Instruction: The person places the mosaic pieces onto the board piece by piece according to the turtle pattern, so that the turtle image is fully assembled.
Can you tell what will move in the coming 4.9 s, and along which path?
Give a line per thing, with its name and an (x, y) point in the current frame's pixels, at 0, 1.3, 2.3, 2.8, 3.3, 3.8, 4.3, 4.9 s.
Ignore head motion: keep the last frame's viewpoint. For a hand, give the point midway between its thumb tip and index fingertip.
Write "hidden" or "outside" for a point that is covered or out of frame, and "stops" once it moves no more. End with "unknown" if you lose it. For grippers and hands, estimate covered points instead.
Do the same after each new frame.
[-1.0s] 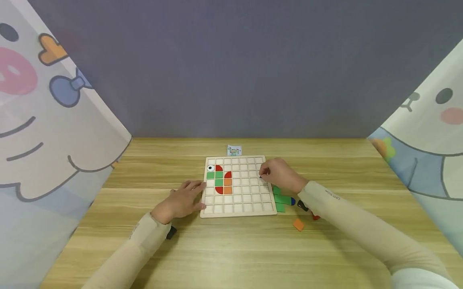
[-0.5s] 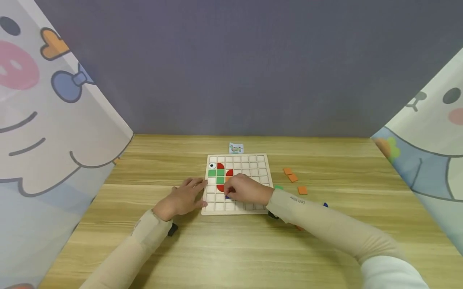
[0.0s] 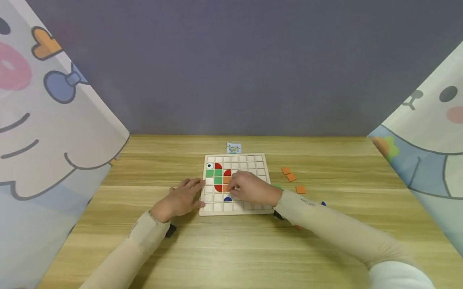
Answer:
green square tile: hidden (274, 181) (235, 172) stops
right hand: (229, 196) (276, 185) (236, 177) (237, 176) (230, 173) (264, 182) (295, 187) (293, 185)

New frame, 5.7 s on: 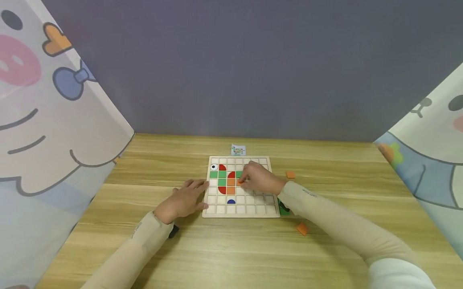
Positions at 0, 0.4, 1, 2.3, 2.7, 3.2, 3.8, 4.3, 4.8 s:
green square tile: (283, 201) (283, 201) (283, 201) (244, 191) (240, 190) stops
right hand: (239, 188) (240, 188) (287, 194) (245, 196) (241, 195) (245, 187) (252, 187) (289, 211) (292, 216)

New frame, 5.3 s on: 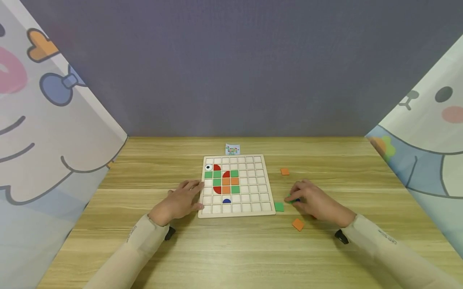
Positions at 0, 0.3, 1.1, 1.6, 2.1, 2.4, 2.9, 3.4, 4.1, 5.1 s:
orange square tile: (285, 172) (285, 172) (272, 174) (243, 173) stops
green square tile: (279, 207) (279, 207) (279, 207) (279, 207) (279, 207) (279, 207) (281, 193) (245, 183) stops
right hand: (292, 208) (292, 203) (271, 177) (242, 177) (255, 183) (278, 209) (282, 200) (247, 186) (263, 186) (303, 236)

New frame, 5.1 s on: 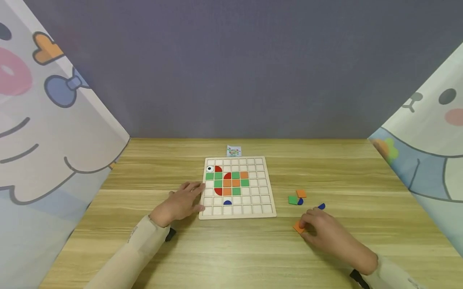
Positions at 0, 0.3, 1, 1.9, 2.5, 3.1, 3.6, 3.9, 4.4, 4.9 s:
orange square tile: (298, 227) (298, 226) (248, 192) stops
red quarter-circle tile: (316, 217) (316, 217) (316, 217) (316, 217) (316, 217) (310, 215) (299, 207) (278, 187) (253, 175) (252, 175)
right hand: (304, 239) (300, 237) (247, 199) (281, 188) (314, 217) (311, 225) (300, 213) (279, 192) (253, 180) (251, 178)

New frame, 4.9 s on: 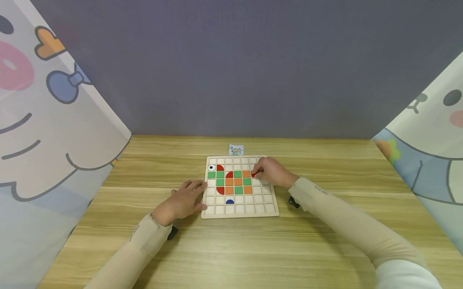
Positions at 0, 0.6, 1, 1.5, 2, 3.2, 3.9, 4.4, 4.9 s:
green square tile: (295, 200) (295, 200) (295, 200) (295, 200) (295, 200) (296, 200) (292, 198) (259, 190) (257, 190)
orange square tile: (304, 193) (304, 193) (304, 193) (303, 193) (268, 183) (256, 182) stops
right hand: (253, 178) (259, 177) (297, 187) (305, 199) (269, 189) (298, 208) (294, 205) (262, 196) (259, 197)

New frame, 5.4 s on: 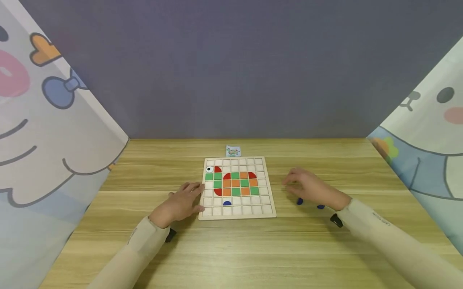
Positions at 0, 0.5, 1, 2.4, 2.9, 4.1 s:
blue semicircle tile: (300, 201) (299, 200) (292, 200) (256, 202) stops
blue semicircle tile: (320, 206) (320, 206) (320, 206) (320, 206) (324, 209) (261, 181)
right hand: (286, 191) (299, 207) (292, 206) (307, 207) (325, 215) (262, 184)

